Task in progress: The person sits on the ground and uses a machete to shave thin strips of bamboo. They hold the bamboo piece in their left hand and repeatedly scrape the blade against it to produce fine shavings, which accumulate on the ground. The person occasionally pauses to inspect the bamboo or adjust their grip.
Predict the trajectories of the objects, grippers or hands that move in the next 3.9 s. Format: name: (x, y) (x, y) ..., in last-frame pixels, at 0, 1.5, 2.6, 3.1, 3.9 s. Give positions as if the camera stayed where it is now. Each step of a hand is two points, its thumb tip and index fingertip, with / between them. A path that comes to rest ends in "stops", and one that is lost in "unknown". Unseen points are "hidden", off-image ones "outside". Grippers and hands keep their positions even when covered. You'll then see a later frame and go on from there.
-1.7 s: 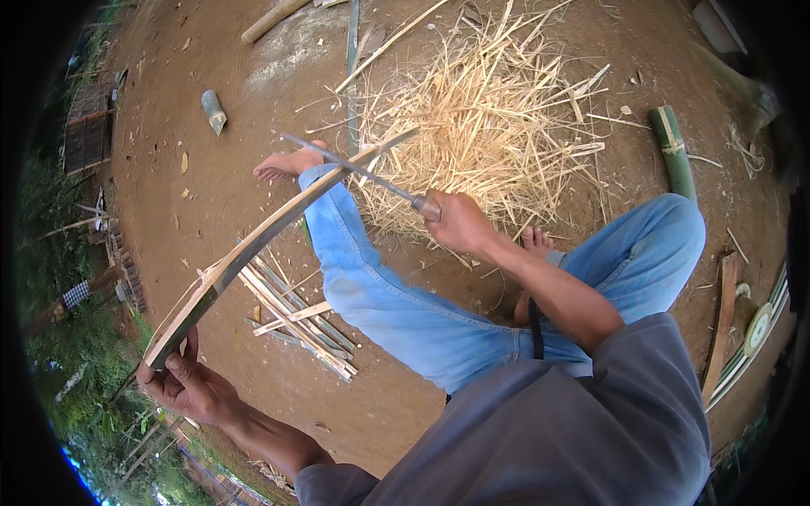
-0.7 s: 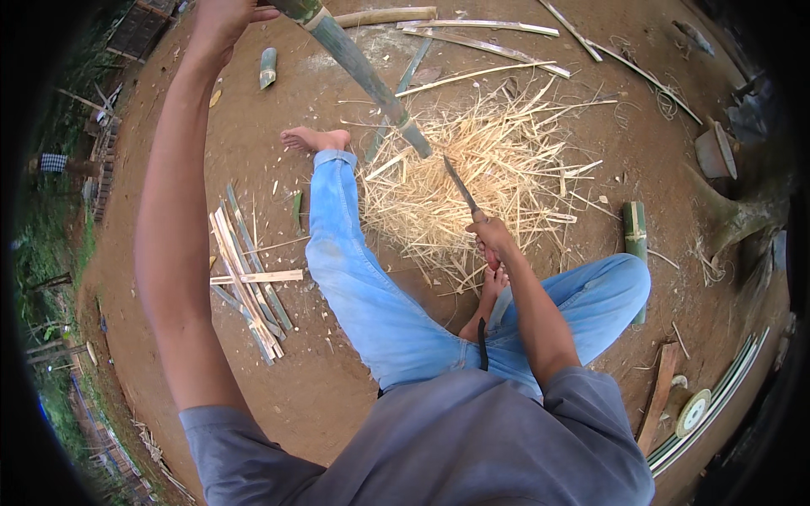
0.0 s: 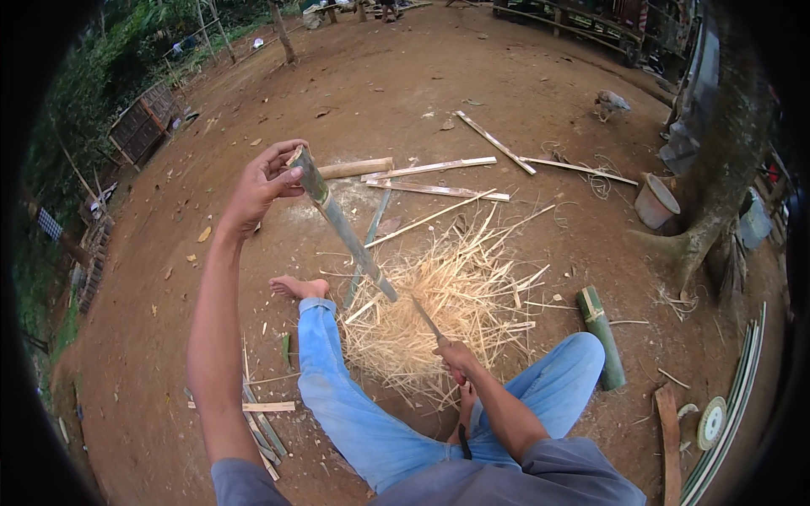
machete: (437, 334) (432, 322) (378, 266) (321, 248) (323, 255)
long split green bamboo slat: (342, 228) (361, 234) (321, 265) (315, 291) (318, 297)
left hand: (302, 170)/(304, 148) (317, 172)/(321, 157) (296, 201)/(296, 190) (301, 235)/(297, 217) (306, 249)/(303, 236)
right hand: (434, 351)/(441, 359) (431, 338)/(438, 345) (394, 312)/(397, 328) (348, 303)/(357, 321) (350, 307)/(355, 322)

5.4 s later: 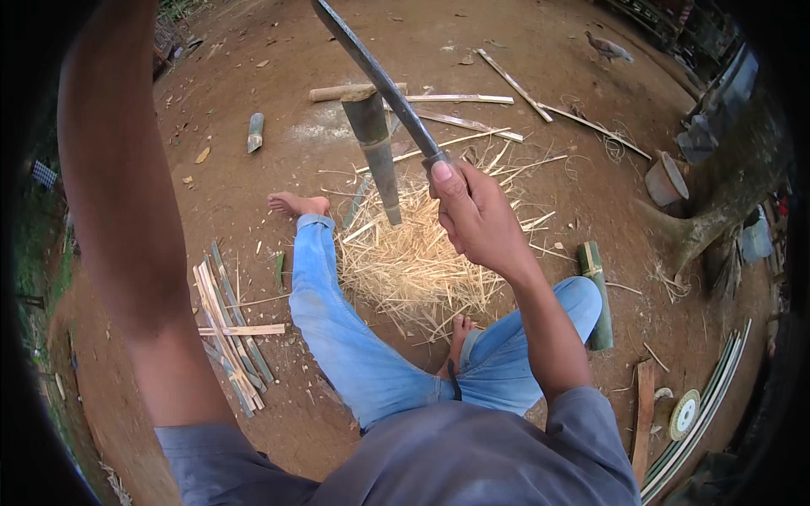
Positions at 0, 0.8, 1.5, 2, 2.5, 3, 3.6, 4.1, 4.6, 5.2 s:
machete: (399, 104) (488, 106) (466, 126) (445, 139) (448, 144) (456, 164) (432, 93) (438, 145) (447, 151) (454, 156)
long split green bamboo slat: (378, 154) (484, 109) (460, 130) (441, 128) (418, 107) (407, 90) (435, 104) (429, 150) (433, 160) (427, 155)
right hand: (438, 166)/(442, 202) (520, 138)/(514, 174) (494, 161)/(491, 192) (472, 170)/(477, 191) (456, 152)/(459, 168) (459, 166)/(461, 181) (463, 129)/(465, 155) (467, 183)/(471, 201) (471, 188)/(474, 202) (476, 185)/(482, 199)

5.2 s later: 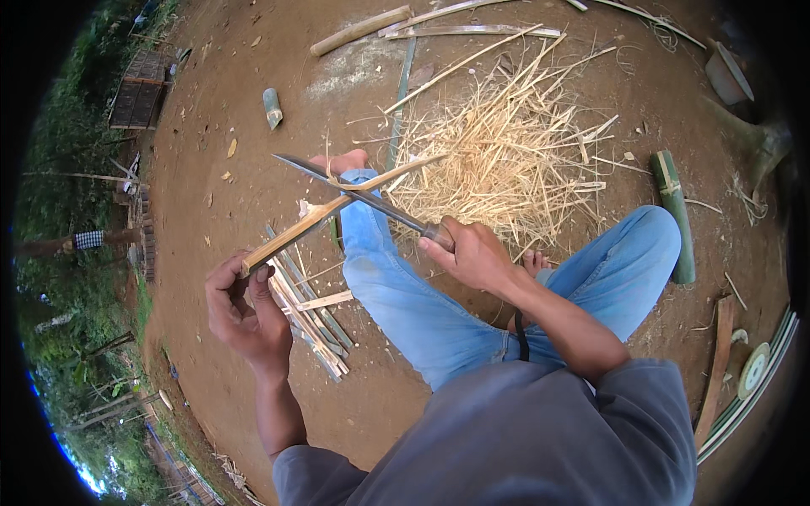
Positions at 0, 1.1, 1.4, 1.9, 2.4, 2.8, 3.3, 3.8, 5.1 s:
machete: (371, 200) (424, 105) (440, 113) (414, 140) (355, 146) (376, 134) (380, 110) (438, 125) (418, 114)
long split green bamboo slat: (335, 205) (349, 73) (338, 66) (293, 97) (328, 122) (325, 117) (338, 81) (335, 87) (356, 97)
left hand: (253, 267)/(241, 257) (280, 74)/(273, 70) (269, 63)/(264, 61) (210, 94)/(215, 87) (238, 146)/(250, 148) (239, 145)/(249, 144) (257, 89)/(267, 85) (246, 85)/(260, 83) (286, 103)/(287, 115)
right hand: (418, 251)/(444, 253) (431, 115)/(443, 130) (443, 121)/(454, 134) (423, 153)/(437, 176) (380, 173)/(399, 172) (399, 156)/(417, 164) (404, 127)/(417, 135) (444, 138)/(456, 151) (420, 128)/(432, 137)

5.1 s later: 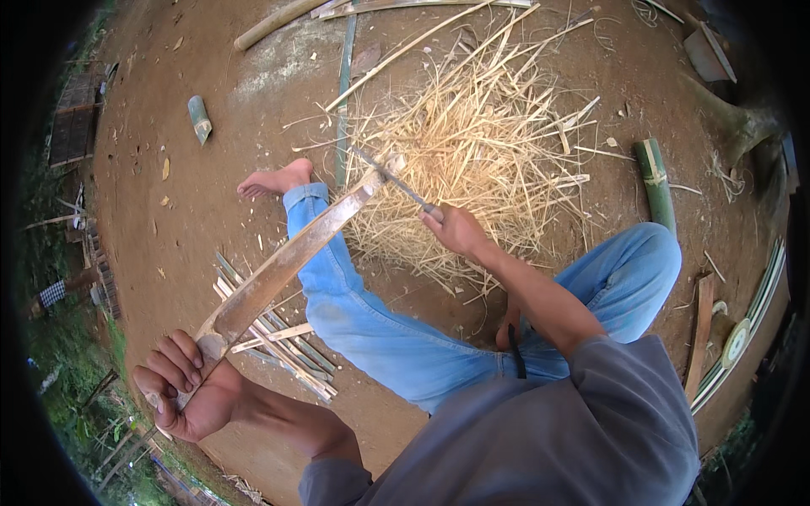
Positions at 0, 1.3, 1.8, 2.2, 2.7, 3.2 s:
machete: (408, 191) (363, 313) (427, 189) (455, 222) (443, 220) (493, 194)
long split green bamboo slat: (291, 257) (296, 363) (288, 255) (295, 278) (311, 229) (326, 206)
left hand: (161, 408)/(176, 406) (153, 496)/(180, 494) (112, 383)/(139, 382) (124, 383)/(146, 381) (123, 348)/(141, 342) (110, 297)/(128, 288)
right hand: (417, 227)/(436, 233) (424, 343)/(450, 336) (439, 211)/(457, 217) (462, 241)/(477, 260) (461, 242)/(472, 256) (500, 208)/(505, 223)

